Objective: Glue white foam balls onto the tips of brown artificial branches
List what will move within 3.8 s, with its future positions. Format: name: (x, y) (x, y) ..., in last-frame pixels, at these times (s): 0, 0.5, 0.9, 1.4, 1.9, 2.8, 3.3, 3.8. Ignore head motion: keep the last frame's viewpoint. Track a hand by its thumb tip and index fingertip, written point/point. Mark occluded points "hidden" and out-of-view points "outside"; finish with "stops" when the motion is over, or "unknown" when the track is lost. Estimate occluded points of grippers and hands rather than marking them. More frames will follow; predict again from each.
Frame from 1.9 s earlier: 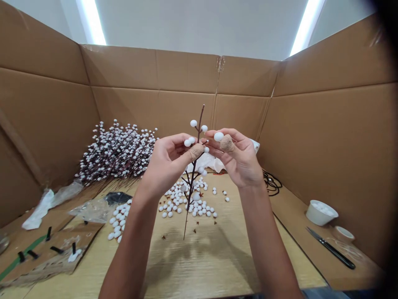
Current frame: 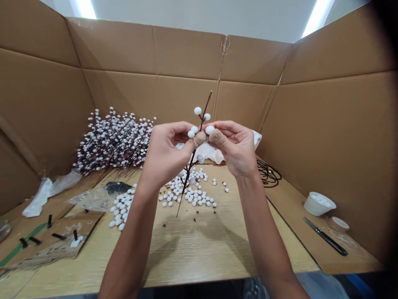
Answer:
brown branch with white foam balls: (193, 156) (188, 161) (181, 161) (173, 157) (174, 159) (193, 180) (192, 181) (190, 184)
white foam ball: (210, 130) (200, 136) (190, 143) (179, 141) (182, 144) (204, 166) stops
white foam ball: hidden hidden hidden hidden hidden (220, 119) (216, 124) (213, 128)
left hand: (215, 140)/(209, 139) (194, 127)/(192, 118) (194, 124)/(190, 125) (185, 119)/(180, 124) (186, 120)/(182, 124) (212, 140)/(210, 141) (210, 141)/(210, 141) (207, 142)/(211, 146)
right hand: (210, 133)/(209, 127) (200, 141)/(202, 133) (190, 148)/(188, 142) (186, 180)/(188, 184) (177, 197)/(181, 193) (229, 117)/(218, 117) (223, 124)/(214, 120) (217, 127)/(213, 124)

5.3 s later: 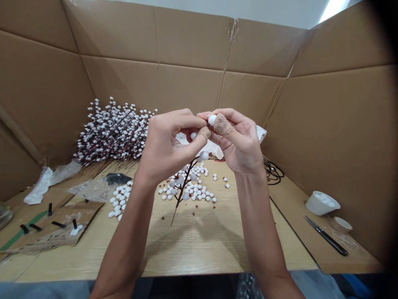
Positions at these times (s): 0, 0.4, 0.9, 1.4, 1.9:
brown branch with white foam balls: (188, 172) (190, 170) (193, 165) (179, 150) (120, 158)
white foam ball: (204, 155) (205, 154) (206, 150) (190, 137) hidden
white foam ball: (213, 120) (211, 120) (211, 115) (188, 96) (72, 69)
left hand: (207, 132)/(214, 140) (207, 130)/(213, 137) (209, 126)/(214, 133) (190, 109)/(192, 109) (87, 84)/(93, 91)
right hand: (215, 117)/(211, 118) (215, 119)/(208, 117) (214, 114)/(207, 114) (206, 141)/(197, 132) (136, 213)/(146, 205)

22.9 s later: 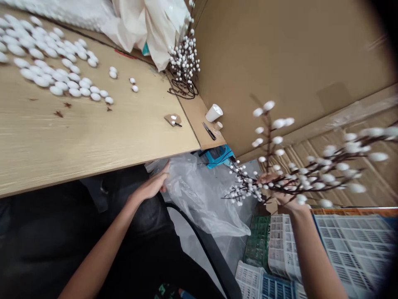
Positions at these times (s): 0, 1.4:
large clear plastic bag: (199, 195) (204, 186)
right hand: (266, 189)/(263, 184) outside/(220, 9)

